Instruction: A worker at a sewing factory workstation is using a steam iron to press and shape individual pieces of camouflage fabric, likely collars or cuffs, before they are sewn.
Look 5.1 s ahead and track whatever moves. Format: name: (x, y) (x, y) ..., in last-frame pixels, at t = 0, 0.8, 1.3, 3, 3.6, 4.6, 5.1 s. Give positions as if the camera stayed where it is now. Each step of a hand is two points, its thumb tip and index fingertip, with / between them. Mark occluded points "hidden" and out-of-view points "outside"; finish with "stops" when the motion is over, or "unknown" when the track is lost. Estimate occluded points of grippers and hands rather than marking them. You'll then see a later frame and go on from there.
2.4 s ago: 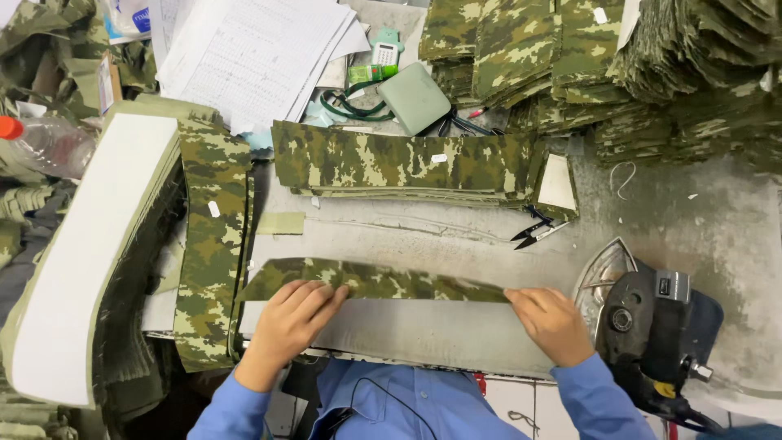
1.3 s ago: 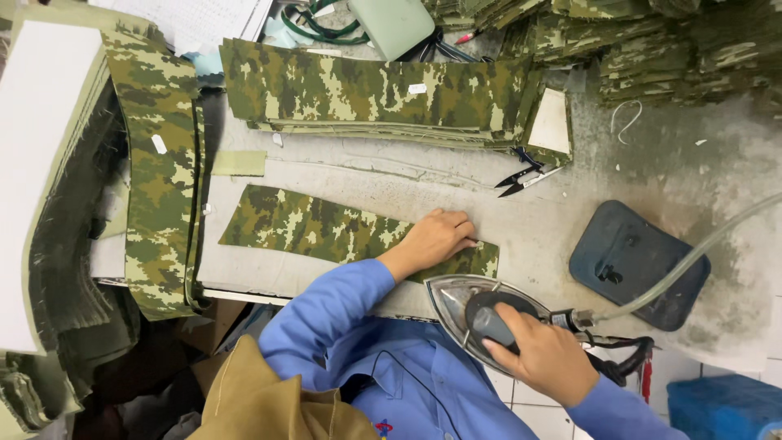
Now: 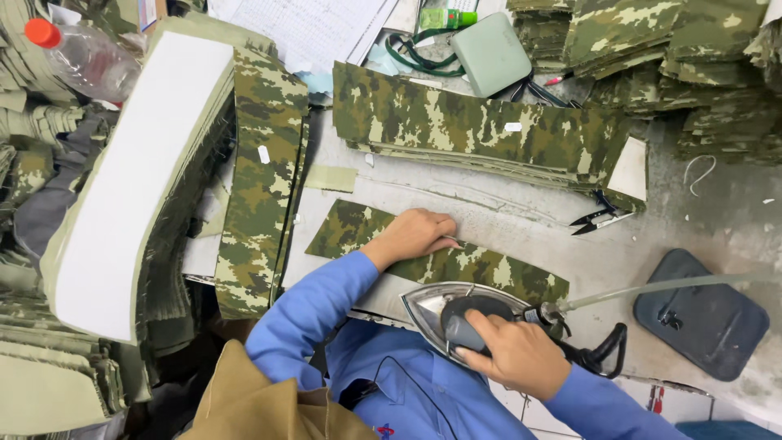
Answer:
steam iron: (470, 324) (409, 307) (698, 328) (765, 342) (765, 342) (765, 342) (723, 330)
camouflage collar piece: (437, 257) (440, 252) (441, 262) (466, 114) (471, 126) hidden hidden
camouflage collar piece: (263, 189) (263, 189) (263, 189) (263, 189) (263, 189) (462, 266) (471, 268)
left hand: (461, 253)/(445, 241) (400, 216)/(380, 206) (371, 279)/(390, 265) (225, 282)/(215, 293) (459, 139)/(452, 102) (348, 260)/(339, 236) (412, 243)/(411, 232)
right hand: (462, 360)/(471, 325) (408, 348)/(423, 315) (738, 311)/(773, 326) (593, 145)/(604, 133) (515, 232)/(516, 224) (577, 286)/(593, 275) (729, 330)/outside

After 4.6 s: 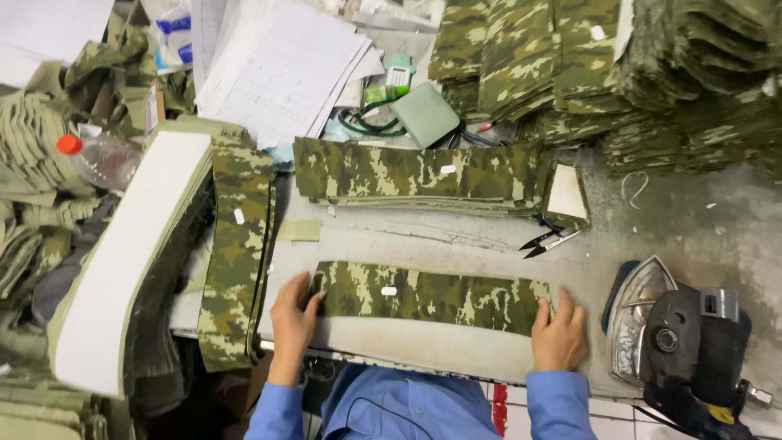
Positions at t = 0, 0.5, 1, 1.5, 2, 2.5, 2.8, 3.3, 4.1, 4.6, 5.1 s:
steam iron: (674, 336) (661, 328) (540, 302) (411, 274) (413, 277) (345, 263) (366, 306) (487, 326) (684, 337) stops
camouflage collar piece: (430, 297) (439, 298) (438, 301) (392, 299) (402, 297) (341, 301) (393, 274) (417, 291) (442, 301) (430, 297) (415, 253)
left hand: (321, 299)/(311, 278) (380, 279)/(379, 269) (397, 278)/(393, 277) (374, 274)/(376, 274) (367, 271)/(368, 276) (317, 294)/(301, 282) (295, 303)/(286, 278) (411, 336)/(394, 287) (355, 287)/(356, 266) (337, 298)/(319, 293) (404, 298)/(393, 261)
right hand: (545, 308)/(560, 296) (696, 336)/(751, 317) unknown

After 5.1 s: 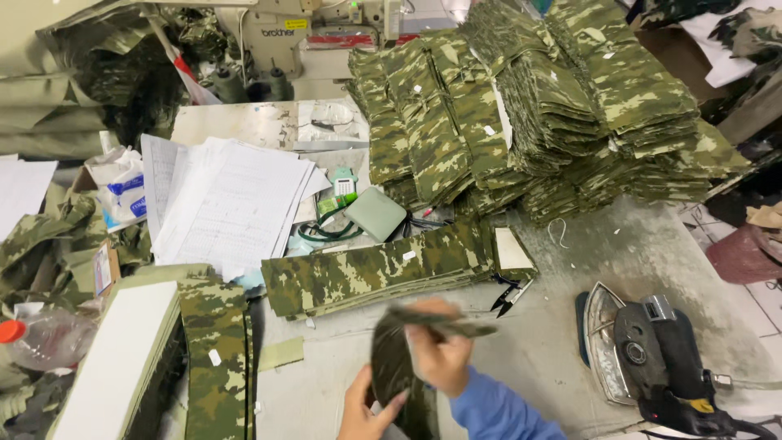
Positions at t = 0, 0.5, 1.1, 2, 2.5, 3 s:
camouflage collar piece: (401, 348) (389, 270) (396, 269) hidden hidden hidden
stack of camouflage collar pieces: (379, 271) (389, 278) (396, 276) (402, 365) outside outside
left hand: (402, 398)/(379, 364) (292, 272)/(279, 263) (307, 280)/(281, 265) (339, 384)/(349, 361) unknown
right hand: (417, 330)/(419, 324) (479, 261)/(506, 248) (472, 248)/(507, 248) (512, 391)/(522, 371) outside outside

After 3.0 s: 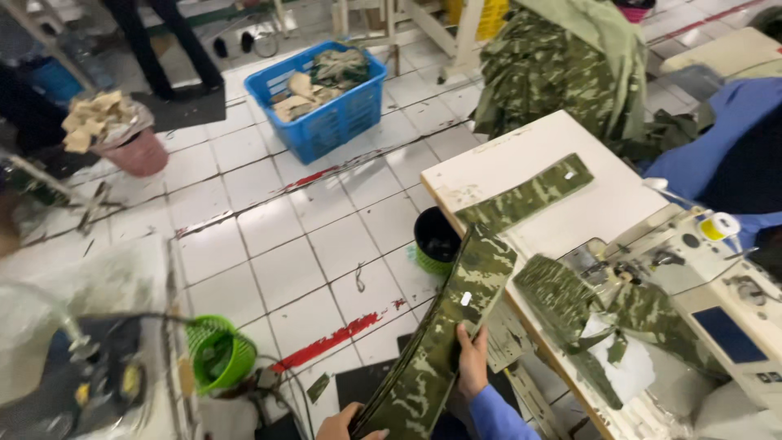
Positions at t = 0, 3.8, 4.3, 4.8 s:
left hand: (389, 432)/(374, 420) outside unknown
right hand: (463, 331)/(474, 321) outside unknown

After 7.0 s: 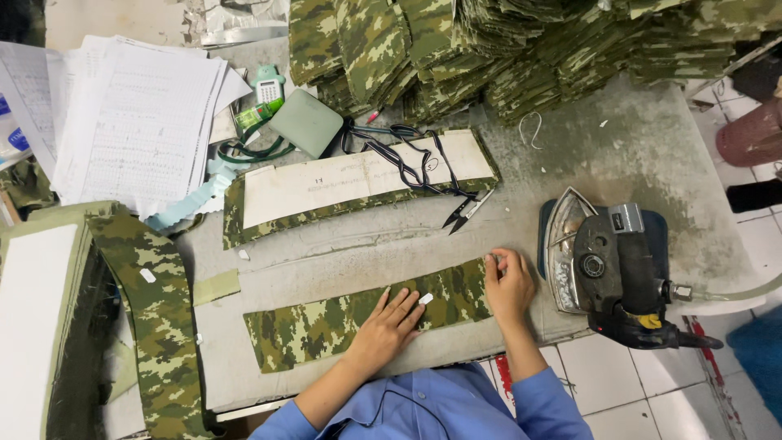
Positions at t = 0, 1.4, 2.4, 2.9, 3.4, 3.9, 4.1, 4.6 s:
steam iron: (605, 263) (605, 263) (605, 263) (605, 263) (597, 266) (500, 304) (479, 300) (467, 302)
camouflage collar piece: (373, 315) (386, 296) (378, 292) (374, 294) (372, 303) (358, 304) (351, 307) (343, 301)
left hand: (422, 340)/(426, 312) (415, 327)/(430, 305) (419, 326)/(431, 296) (414, 319)/(431, 294) (414, 317)/(431, 293) (416, 321)/(432, 293) (409, 322)/(417, 308) (381, 324)/(381, 328)
right hand: (491, 265)/(495, 264) (456, 301)/(437, 290) (430, 344)/(419, 301) (586, 249)/(617, 220) (605, 235)/(625, 230) (497, 301)/(513, 278) (476, 298)/(490, 274) (473, 324)/(470, 288)

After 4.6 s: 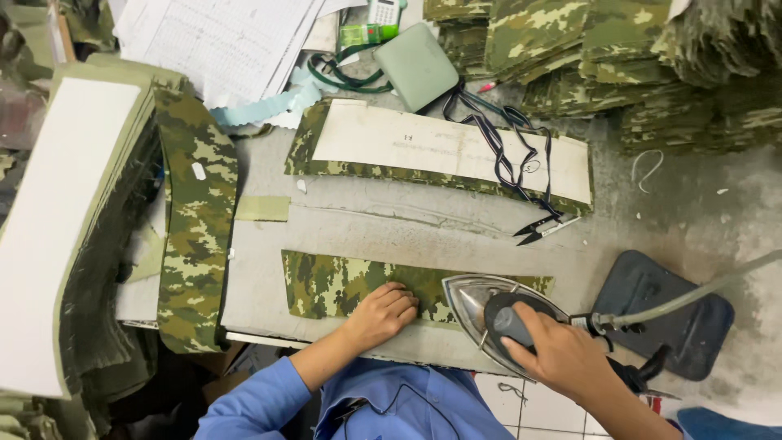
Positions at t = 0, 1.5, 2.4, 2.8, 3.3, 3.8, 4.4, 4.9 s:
steam iron: (507, 320) (296, 287) (546, 297) (628, 299) (647, 317) (639, 329) (504, 343) (459, 327)
camouflage collar piece: (413, 291) (378, 310) (404, 277) (411, 286) (376, 281) (384, 273) (376, 282) (381, 283)
left hand: (417, 311)/(415, 314) (279, 329)/(267, 318) (396, 265)/(394, 258) (398, 273)/(396, 269) (357, 319)/(357, 313) (459, 289)/(449, 253) (482, 279)/(464, 266) (439, 279)/(423, 264)
right hand: (510, 347)/(518, 308) (287, 307)/(291, 271) (577, 286)/(595, 271) (632, 286)/(686, 263) (481, 320)/(474, 301) (661, 310)/(686, 301) (497, 367)/(510, 333) (459, 359)/(465, 324)

